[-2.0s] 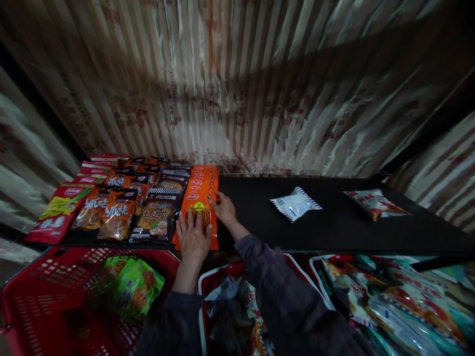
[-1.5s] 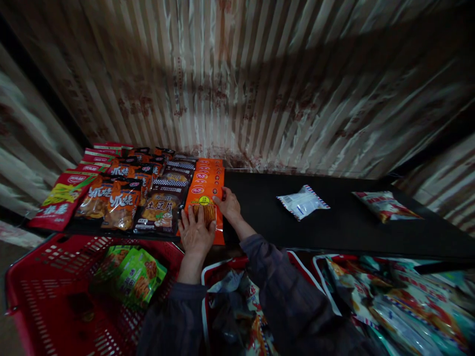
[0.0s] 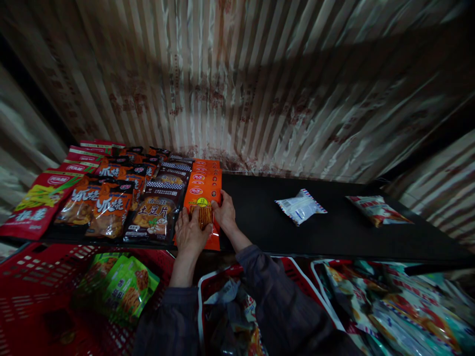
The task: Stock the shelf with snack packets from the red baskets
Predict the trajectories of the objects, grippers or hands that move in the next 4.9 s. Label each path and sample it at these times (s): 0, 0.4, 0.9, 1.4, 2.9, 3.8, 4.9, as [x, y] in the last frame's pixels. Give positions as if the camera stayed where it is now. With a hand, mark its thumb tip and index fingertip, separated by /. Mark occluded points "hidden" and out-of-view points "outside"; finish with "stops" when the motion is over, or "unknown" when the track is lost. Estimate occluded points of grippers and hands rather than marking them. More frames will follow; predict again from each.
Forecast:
left hand: [207, 225]/[196, 207] [208, 224]/[197, 206] [207, 223]/[197, 205] [207, 222]/[196, 205] [206, 223]/[198, 208] [208, 233]/[198, 215] [204, 234]/[199, 214]
right hand: [214, 201]/[220, 190] [215, 201]/[221, 190] [215, 201]/[221, 190] [215, 200]/[220, 189] [217, 201]/[222, 191] [214, 221]/[215, 207] [205, 217]/[205, 204]

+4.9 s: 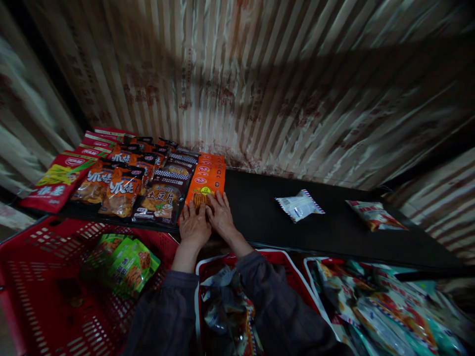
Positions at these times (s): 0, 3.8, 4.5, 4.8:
left hand: [206, 222]/[202, 204] [211, 190]/[202, 180] stops

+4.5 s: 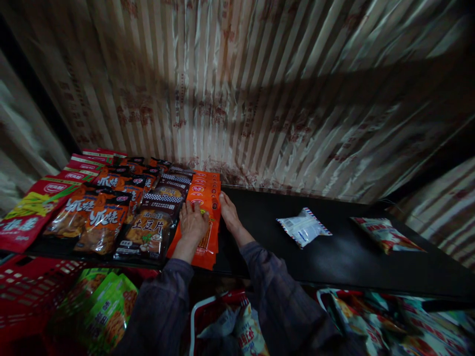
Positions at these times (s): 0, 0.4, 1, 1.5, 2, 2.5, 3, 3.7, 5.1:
left hand: [204, 213]/[196, 202] [205, 214]/[196, 203] [206, 214]/[197, 203] [201, 243]/[191, 229] [194, 254]/[184, 238] [200, 255]/[194, 236] [199, 254]/[191, 236] [201, 255]/[192, 236] [198, 241]/[193, 225]
right hand: [221, 193]/[218, 191] [221, 188]/[218, 186] [226, 189]/[224, 187] [219, 229]/[215, 216] [213, 241]/[208, 226] [213, 233]/[210, 220] [211, 228]/[208, 217] [210, 233]/[207, 220] [198, 211]/[199, 200]

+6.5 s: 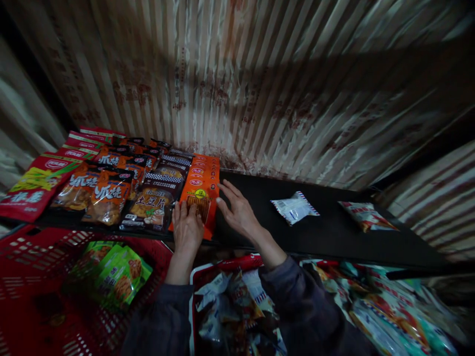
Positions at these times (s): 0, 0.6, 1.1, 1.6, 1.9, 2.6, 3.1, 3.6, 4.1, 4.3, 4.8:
left hand: [197, 215]/[194, 204] [192, 232]/[193, 216] [196, 228]/[193, 215] [197, 229]/[192, 218] [197, 231]/[193, 218] [197, 229]/[193, 218] [197, 228]/[193, 218] [195, 227]/[192, 217] [193, 224]/[194, 216] [192, 223]/[193, 215] [197, 229]/[197, 212]
right hand: [218, 199]/[217, 185] [220, 227]/[212, 215] [216, 220]/[210, 209] [216, 220]/[210, 209] [214, 219]/[209, 211] [216, 209]/[216, 205] stops

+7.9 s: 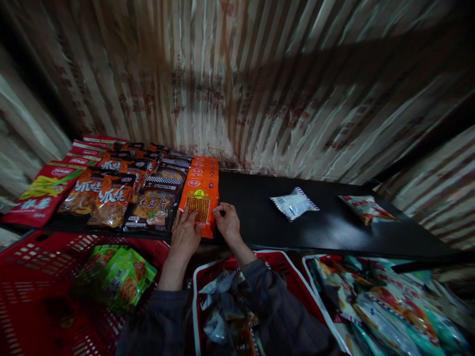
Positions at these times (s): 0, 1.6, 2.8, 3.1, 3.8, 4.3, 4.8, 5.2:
left hand: [196, 224]/[196, 212] [196, 223]/[194, 209] [196, 223]/[194, 209] [197, 223]/[194, 210] [198, 223]/[194, 211] [216, 227]/[216, 215] [254, 271]/[259, 256] [247, 300]/[253, 287]

